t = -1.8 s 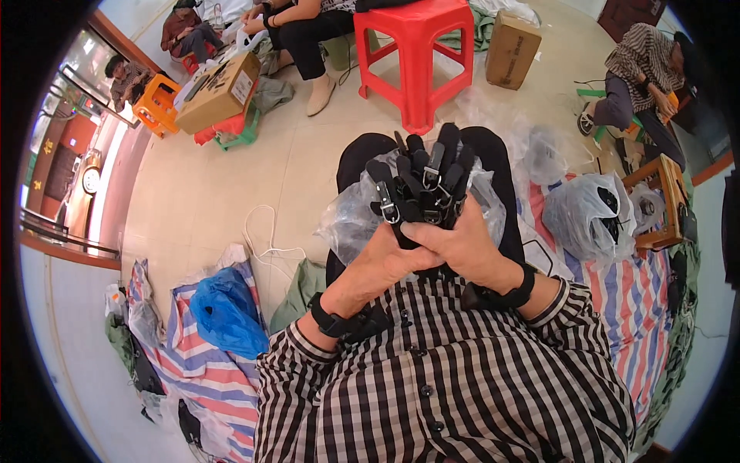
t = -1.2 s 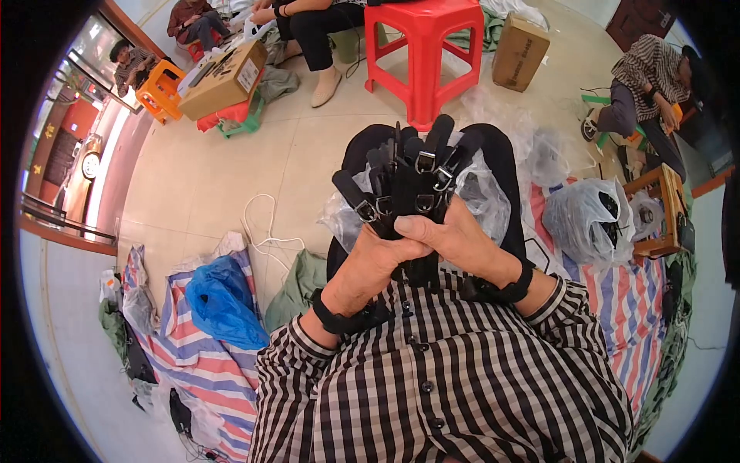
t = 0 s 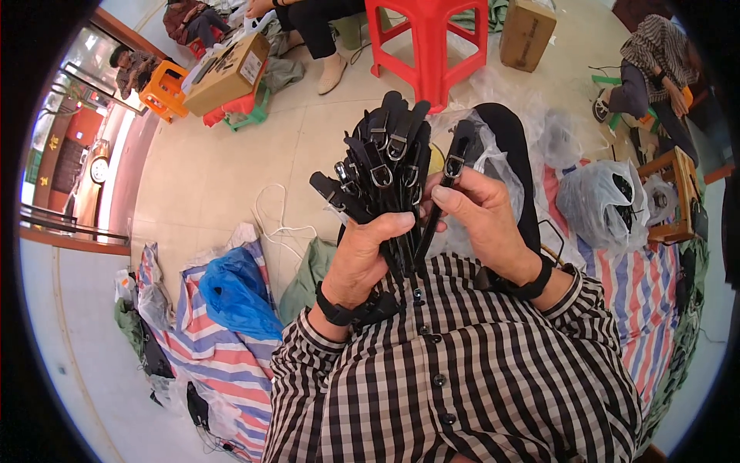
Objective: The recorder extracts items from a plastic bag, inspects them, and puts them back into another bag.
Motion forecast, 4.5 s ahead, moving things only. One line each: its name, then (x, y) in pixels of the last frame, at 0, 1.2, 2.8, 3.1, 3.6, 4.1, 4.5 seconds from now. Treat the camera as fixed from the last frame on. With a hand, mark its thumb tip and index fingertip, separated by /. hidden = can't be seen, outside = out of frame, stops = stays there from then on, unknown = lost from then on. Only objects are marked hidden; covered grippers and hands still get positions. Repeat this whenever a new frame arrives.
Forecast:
bundle of black buckled straps: (385, 179) (373, 177) (384, 184) (381, 184) (385, 184) (366, 184) (369, 180)
left hand: (409, 215)/(422, 181) (401, 208)/(403, 194) (405, 211)/(422, 200) (409, 211)/(419, 195) (406, 212)/(407, 183) (393, 207)/(402, 204) (396, 212)/(405, 206)
right hand: (437, 192)/(427, 190) (419, 208)/(423, 206) (433, 196)/(435, 194) (435, 193)/(433, 190) (420, 204)/(416, 199) (453, 163)/(440, 173) (454, 161)/(438, 174)

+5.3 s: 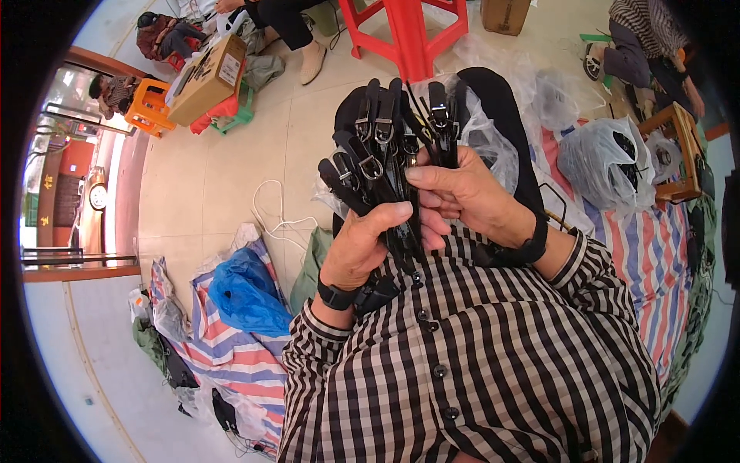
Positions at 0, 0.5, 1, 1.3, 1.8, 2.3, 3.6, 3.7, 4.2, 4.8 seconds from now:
bundle of black buckled straps: (387, 168) (366, 172) (370, 166) (357, 169) (351, 167) (392, 161) (389, 157) (388, 157) (352, 171) (397, 154)
left hand: (406, 206)/(428, 199) (393, 192)/(412, 188) (397, 190)/(408, 181) (393, 188)/(405, 178) (376, 201)/(404, 188) (403, 205)/(430, 204) (391, 185)/(381, 164) (394, 186)/(382, 163) (396, 184)/(396, 169) (421, 197)/(425, 192)
right hand: (413, 174)/(420, 173) (420, 162)/(427, 163) (407, 172)/(415, 173) (417, 163)/(419, 174) (435, 142)/(441, 163) (417, 169)/(426, 176) (407, 177)/(414, 172) (406, 176)/(415, 174) (428, 144)/(420, 165) (407, 179)/(414, 182)

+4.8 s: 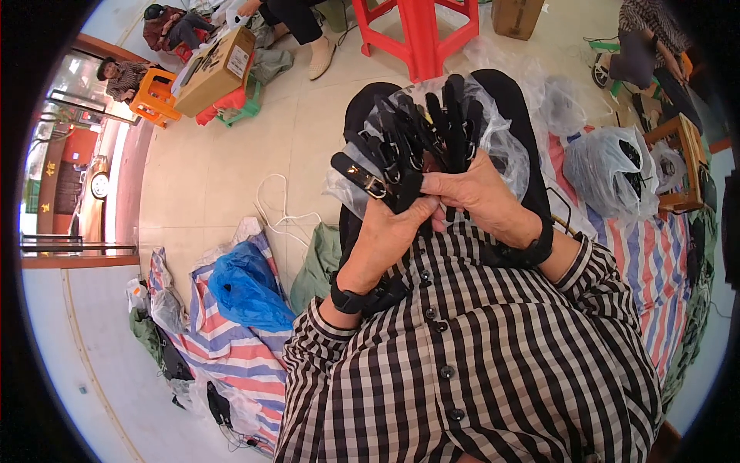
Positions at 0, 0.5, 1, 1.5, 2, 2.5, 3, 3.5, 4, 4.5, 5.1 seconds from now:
bundle of black buckled straps: (410, 150) (444, 138) (453, 132) (460, 128) (463, 129) (472, 121) (445, 133) (450, 136) (463, 128) (465, 122) (462, 130)
left hand: (432, 195)/(436, 190) (416, 185)/(428, 173) (409, 184)/(408, 171) (420, 189)/(413, 171) (422, 191)/(414, 171) (401, 182)/(414, 172) (409, 184)/(428, 173) (409, 182)/(421, 158) (399, 181)/(409, 162) (394, 179)/(403, 157) (396, 180)/(418, 162)
right hand: (421, 176)/(427, 179) (430, 161)/(436, 169) (432, 154)/(432, 156) (439, 144)/(428, 149) (437, 144)/(430, 151) (453, 133)/(449, 147) (426, 168)/(428, 172) (429, 164)/(431, 165) (446, 147)/(432, 163) (452, 141)/(452, 159) (441, 148)/(438, 170)

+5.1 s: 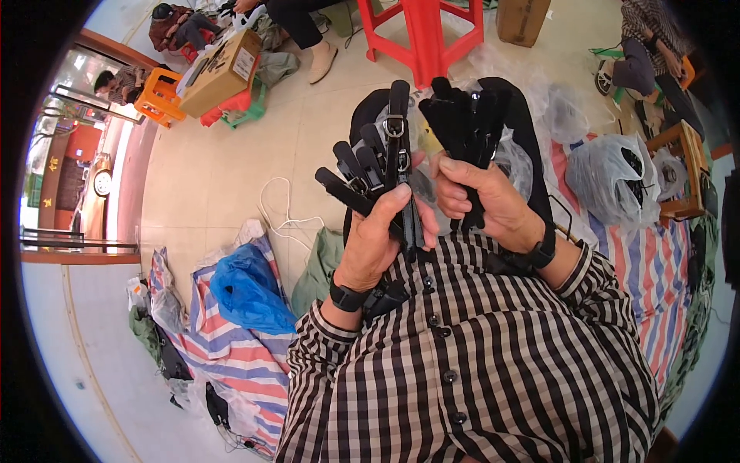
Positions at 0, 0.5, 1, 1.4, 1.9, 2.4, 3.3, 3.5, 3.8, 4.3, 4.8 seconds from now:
bundle of black buckled straps: (468, 139) (457, 152) (457, 150) (459, 146) (474, 140) (467, 142) (472, 140) (461, 150) (441, 158) (457, 145) (436, 162)
left hand: (402, 187)/(424, 169) (424, 195)/(436, 180) (426, 196)/(433, 177) (427, 195)/(432, 179) (411, 189)/(418, 167) (415, 196)/(436, 179) (398, 189)/(413, 159) (387, 181)/(404, 156) (396, 181)/(411, 166) (387, 178)/(406, 143) (397, 183)/(407, 152)
right hand: (447, 156)/(443, 178) (431, 188)/(430, 185) (431, 188)/(428, 186) (435, 174)/(425, 175) (451, 151)/(438, 166) (440, 169)/(436, 174) (448, 163)/(446, 162) (431, 181)/(434, 172) (419, 186)/(417, 162) (438, 176)/(434, 168) (418, 212)/(406, 174)

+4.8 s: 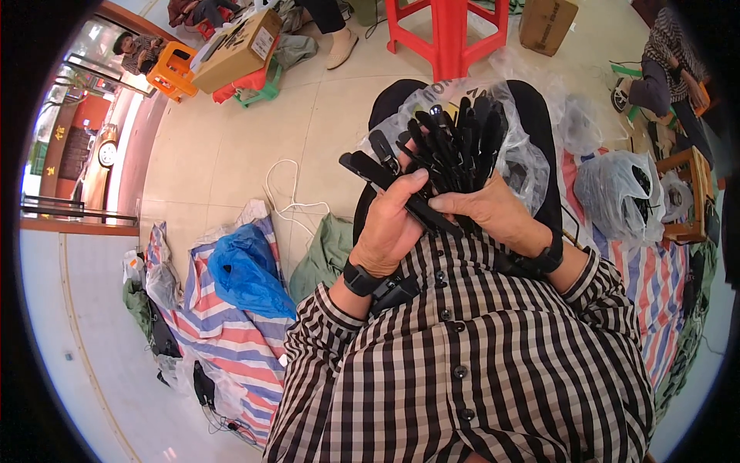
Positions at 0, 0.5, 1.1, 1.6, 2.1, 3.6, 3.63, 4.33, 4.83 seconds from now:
bundle of black buckled straps: (457, 156) (467, 152) (448, 158) (463, 148) (460, 155) (433, 185) (434, 184) (473, 151) (466, 114)
left hand: (417, 173)/(428, 143) (440, 186)/(447, 165) (436, 168)/(448, 166) (449, 171)/(442, 147) (397, 147)/(390, 119) (407, 161)/(418, 125) (400, 158)/(412, 119) (339, 130)/(359, 112) (467, 168)/(456, 138)
right hand: (434, 204)/(425, 165) (444, 184)/(442, 163) (433, 203)/(431, 185) (450, 181)/(437, 160) (449, 191)/(436, 181) (436, 252)/(420, 220) (436, 253)/(419, 221) (460, 188)/(446, 182) (445, 139)/(451, 153)

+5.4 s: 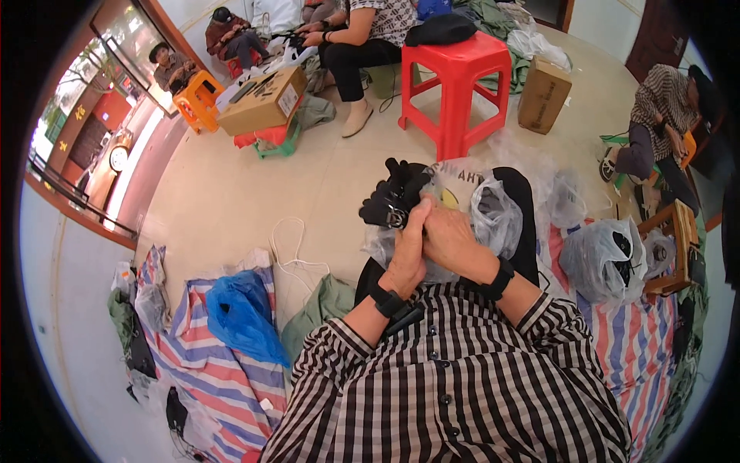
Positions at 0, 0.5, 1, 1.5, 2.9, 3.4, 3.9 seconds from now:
bundle of black buckled straps: (397, 199) (389, 209) (382, 205) (374, 206) (357, 210) stops
clear plastic bag with yellow smiley print: (465, 208) (465, 208) (444, 220) (435, 224) (448, 238) stops
left hand: (424, 204)/(429, 198) (409, 209)/(423, 216) (404, 211)/(407, 222) (396, 214)/(399, 224) (377, 220)/(385, 225) (378, 220)/(384, 225) (380, 225)/(378, 224)
right hand: (419, 225)/(423, 206) (423, 266)/(420, 214) (473, 238)/(465, 226) (483, 238)/(476, 220) (504, 242)/(501, 229) unknown

